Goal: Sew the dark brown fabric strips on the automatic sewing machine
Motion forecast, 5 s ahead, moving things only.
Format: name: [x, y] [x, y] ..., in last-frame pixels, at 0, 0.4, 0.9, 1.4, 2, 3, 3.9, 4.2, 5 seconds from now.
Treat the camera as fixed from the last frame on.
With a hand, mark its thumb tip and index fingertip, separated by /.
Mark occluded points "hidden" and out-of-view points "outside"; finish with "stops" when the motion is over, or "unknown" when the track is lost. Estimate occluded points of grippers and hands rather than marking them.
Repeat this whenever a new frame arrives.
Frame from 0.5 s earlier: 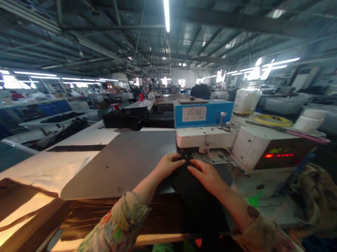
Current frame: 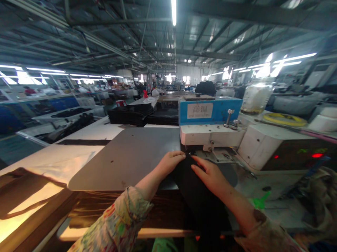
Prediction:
dark brown fabric strip: [203, 205] [200, 205] [202, 205] [207, 201] [206, 199] [204, 195] [201, 188] [200, 186] [197, 181]
left hand: [186, 157]/[188, 160] [185, 158]/[186, 161] [186, 158]/[186, 161] [190, 166]/[189, 161] [192, 167]/[189, 158] stops
right hand: [193, 166]/[190, 156] [196, 170]/[186, 159] [195, 166]/[187, 159] [193, 158]/[188, 157] stops

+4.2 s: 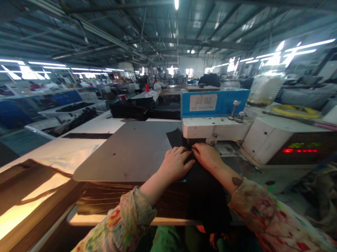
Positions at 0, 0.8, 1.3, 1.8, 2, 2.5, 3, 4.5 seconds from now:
dark brown fabric strip: [202, 178] [199, 174] [197, 170] [195, 165] [195, 163] [192, 152] [181, 143] [166, 131]
left hand: [195, 161]/[193, 154] [194, 162]/[193, 154] [195, 161]/[193, 155] [194, 161]/[193, 155] [194, 162]/[192, 155] [194, 162]/[193, 155] [194, 161]/[193, 155] [168, 145]/[168, 148]
right hand: [194, 149]/[192, 149] [194, 149]/[192, 150] [194, 149]/[193, 150] [194, 149]/[192, 150] [194, 149]/[193, 150] [194, 149]/[193, 150] [194, 149]/[194, 151] [203, 177]/[196, 175]

